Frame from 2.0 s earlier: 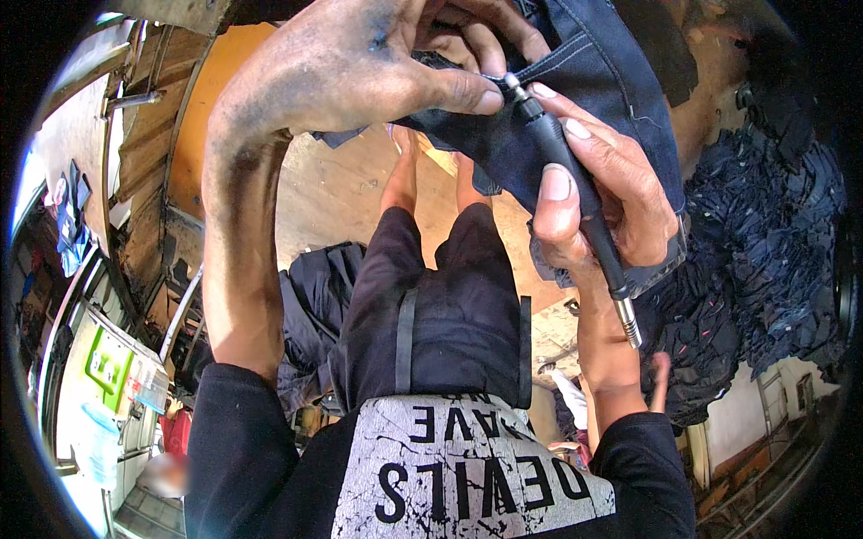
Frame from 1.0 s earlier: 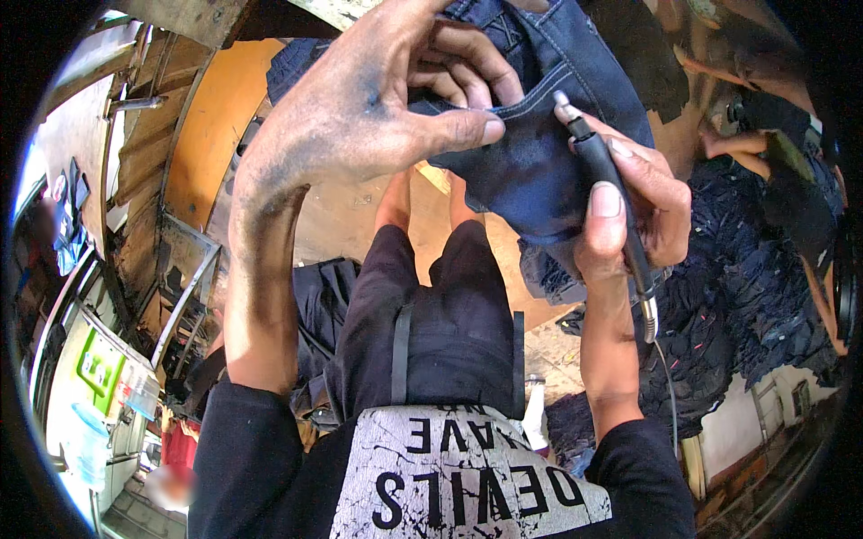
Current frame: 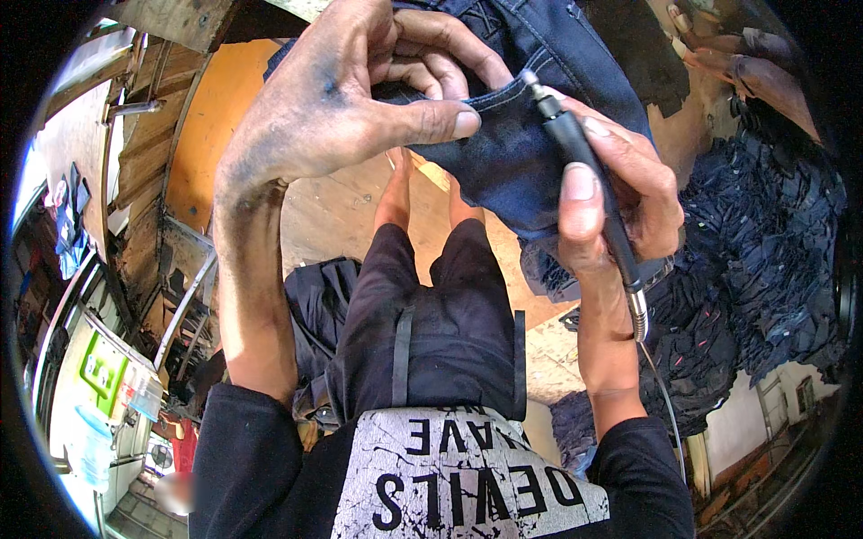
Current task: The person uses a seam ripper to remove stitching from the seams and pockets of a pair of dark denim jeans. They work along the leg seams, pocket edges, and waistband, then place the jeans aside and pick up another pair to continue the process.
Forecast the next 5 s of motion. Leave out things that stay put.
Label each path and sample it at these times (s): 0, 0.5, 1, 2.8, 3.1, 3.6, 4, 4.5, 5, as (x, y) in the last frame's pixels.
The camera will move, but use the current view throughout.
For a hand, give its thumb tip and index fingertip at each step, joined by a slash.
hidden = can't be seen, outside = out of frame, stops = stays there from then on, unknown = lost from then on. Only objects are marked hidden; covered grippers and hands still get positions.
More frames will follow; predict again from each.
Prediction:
black corded rotary tool: (596, 189) (618, 176) (579, 201) (581, 222) (580, 199) (580, 204) (646, 175) (624, 183) (616, 182)
dark denim jean shorts: (519, 121) (520, 119) (518, 122) (538, 138) (533, 116) (535, 115) (538, 120) (545, 110) (545, 115)
left hand: (494, 115)/outside (487, 110)/outside (497, 117)/outside (525, 134)/outside (516, 109)/outside (513, 112)/outside (541, 117)/outside (542, 102)/outside (525, 100)/outside
right hand: (572, 167)/(594, 125) (608, 169)/(626, 123) (553, 179)/(579, 133) (556, 193)/(575, 146) (549, 173)/(568, 125) (555, 173)/(572, 126) (640, 156)/(635, 108) (602, 154)/(605, 109) (596, 152)/(603, 108)

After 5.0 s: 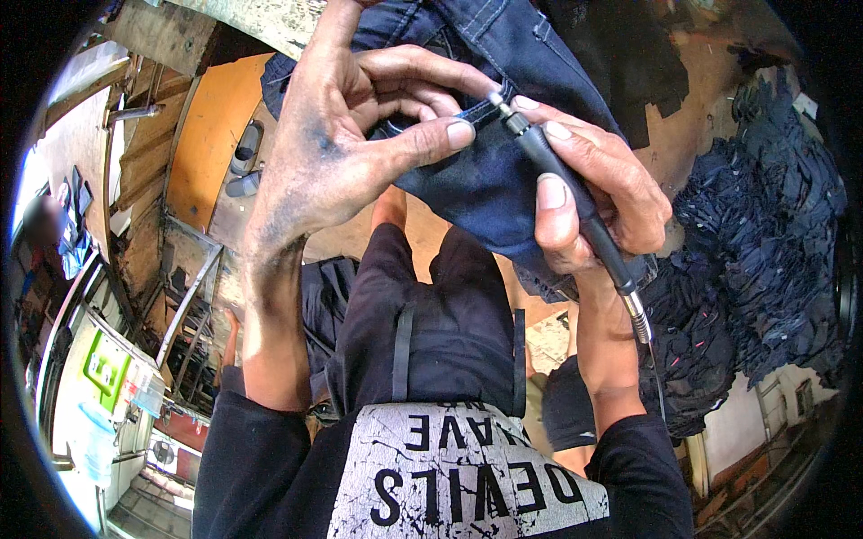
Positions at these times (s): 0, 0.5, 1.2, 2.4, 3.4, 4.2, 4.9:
dark denim jean shorts: (502, 135) (503, 136) (502, 137) (484, 145) (493, 135) (482, 132) (481, 136)
left hand: (475, 125)/outside (499, 121)/outside (483, 121)/(421, 5) (473, 143)/(481, 74) (474, 138)/(486, 69) stops
right hand: (555, 169)/(561, 125) (556, 170)/(559, 124) (562, 178)/(569, 131) (533, 169)/(536, 129) (545, 168)/(554, 122) (537, 164)/(549, 124) (552, 175)/(561, 128)

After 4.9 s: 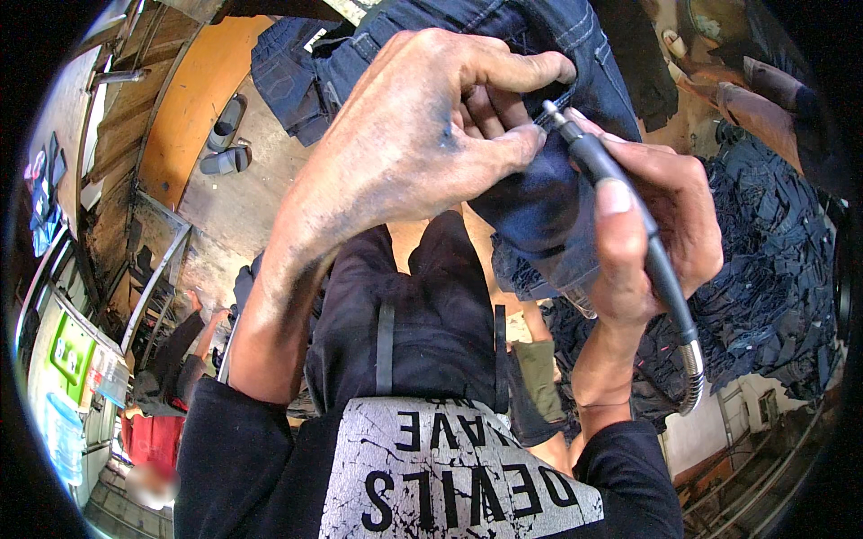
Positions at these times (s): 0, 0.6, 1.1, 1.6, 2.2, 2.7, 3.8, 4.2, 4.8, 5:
black corded rotary tool: (632, 220) (671, 265) (604, 254) (625, 189) (625, 279) (591, 272) (605, 262) (617, 255) (595, 272) (606, 280)
dark denim jean shorts: (533, 135) (516, 129) (502, 85) (467, 32) (493, 101) (488, 111) (496, 128) (496, 124) (490, 122) (500, 139)
left hand: (526, 140)/(549, 75) (464, 108)/(492, 7) (389, 61)/outside outside (638, 106)/(624, 74) (632, 92)/(624, 65) (636, 93)/(633, 63) (633, 92)/(629, 65) (629, 90)/(626, 60) (659, 105)/(695, 68)
right hand: (618, 186)/(619, 144) (672, 270)/(676, 202) (590, 192)/(637, 191) (614, 114)/(647, 110) (610, 233)/(631, 212) (565, 240)/(572, 224) (585, 223)/(598, 206) (598, 216)/(610, 198) (571, 237)/(578, 217) (591, 249)/(603, 231)

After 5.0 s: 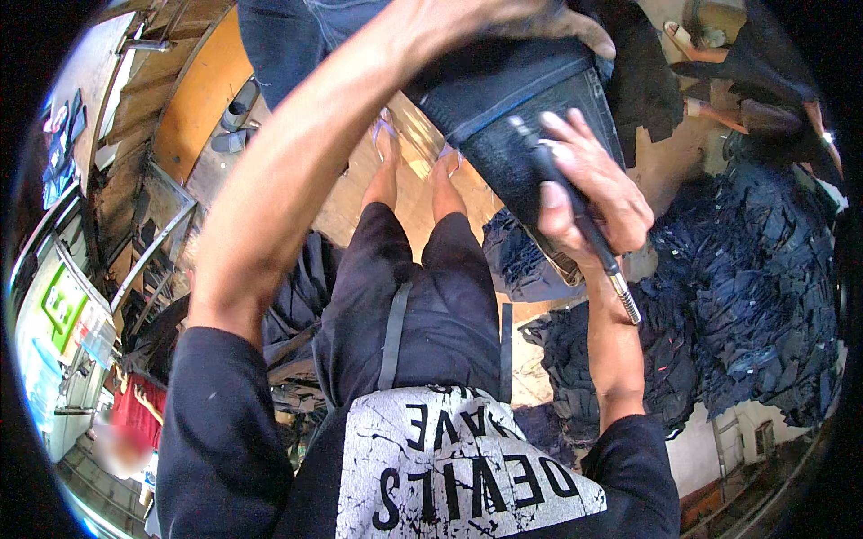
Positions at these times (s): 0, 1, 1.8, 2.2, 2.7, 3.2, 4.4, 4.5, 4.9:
black corded rotary tool: (572, 206) (546, 228) (547, 228) (556, 223) (569, 219) (582, 214) (550, 227) stops
dark denim jean shorts: (452, 65) (453, 74) (459, 81) (460, 80) (463, 79) (464, 77) (462, 82) stops
left hand: (608, 26)/outside (442, 141)/(411, 138) (445, 141)/(413, 136) stops
right hand: (552, 173)/(561, 146) (530, 191)/(533, 169) (529, 189)/(533, 165) (538, 187)/(546, 160) (554, 177)/(562, 154) (570, 172)/(578, 148) (535, 191)/(536, 164) (530, 194)/(530, 167) (527, 192)/(528, 164)

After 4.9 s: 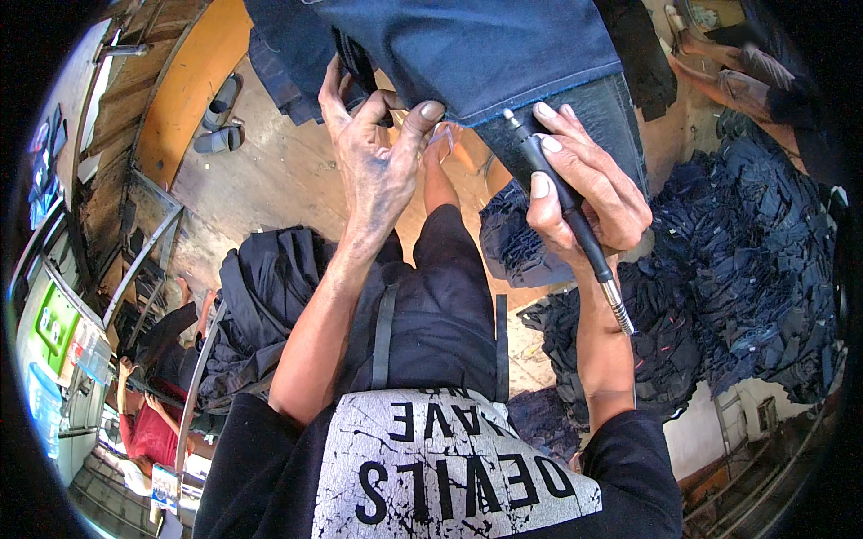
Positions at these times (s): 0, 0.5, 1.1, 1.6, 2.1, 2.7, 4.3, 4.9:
black corded rotary tool: (570, 210) (667, 231) (663, 222) (664, 271) (731, 209) (608, 178) (658, 132) (495, 71)
dark denim jean shorts: (458, 51) outside (483, 26) (558, 147) (631, 164) outside (488, 22) outside
left hand: (447, 113)/(409, 106) (319, 111)/(284, 86) outside (412, 80)/(410, 13) (585, 116)/(583, 104) outside (422, 17)/outside (402, 2)/outside
right hand: (548, 167)/(549, 136) (696, 164)/(675, 128) (633, 145)/(659, 143) (642, 231)/(660, 228) (731, 161)/(739, 167) (563, 101)/(551, 69) (650, 74)/(654, 54) (469, 41)/(477, 1)

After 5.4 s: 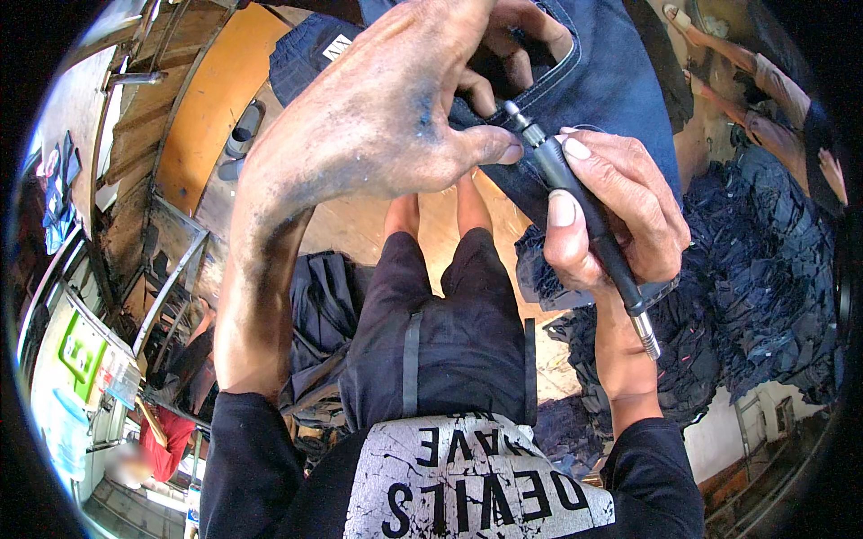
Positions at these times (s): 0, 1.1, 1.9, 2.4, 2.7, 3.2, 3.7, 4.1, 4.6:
black corded rotary tool: (584, 216) (584, 215) (580, 215) (651, 196) (666, 179) (620, 185) (620, 188) (617, 188) (615, 193)
dark denim jean shorts: (587, 97) (581, 105) (578, 103) (569, 114) (567, 119) (577, 106) stops
left hand: (525, 143)/outside (504, 140)/outside (518, 149)/outside (503, 136)/outside (507, 144)/outside (527, 139)/(515, 4) (527, 133)/(516, 5) (533, 133)/(527, 8) (536, 126)/outside
right hand: (568, 186)/(580, 145) (563, 184)/(575, 144) (562, 184)/(575, 146) (643, 191)/(650, 124) (662, 166)/(669, 111) (599, 159)/(612, 116) (596, 157)/(605, 116) (594, 156)/(603, 115) (593, 160)/(598, 116)

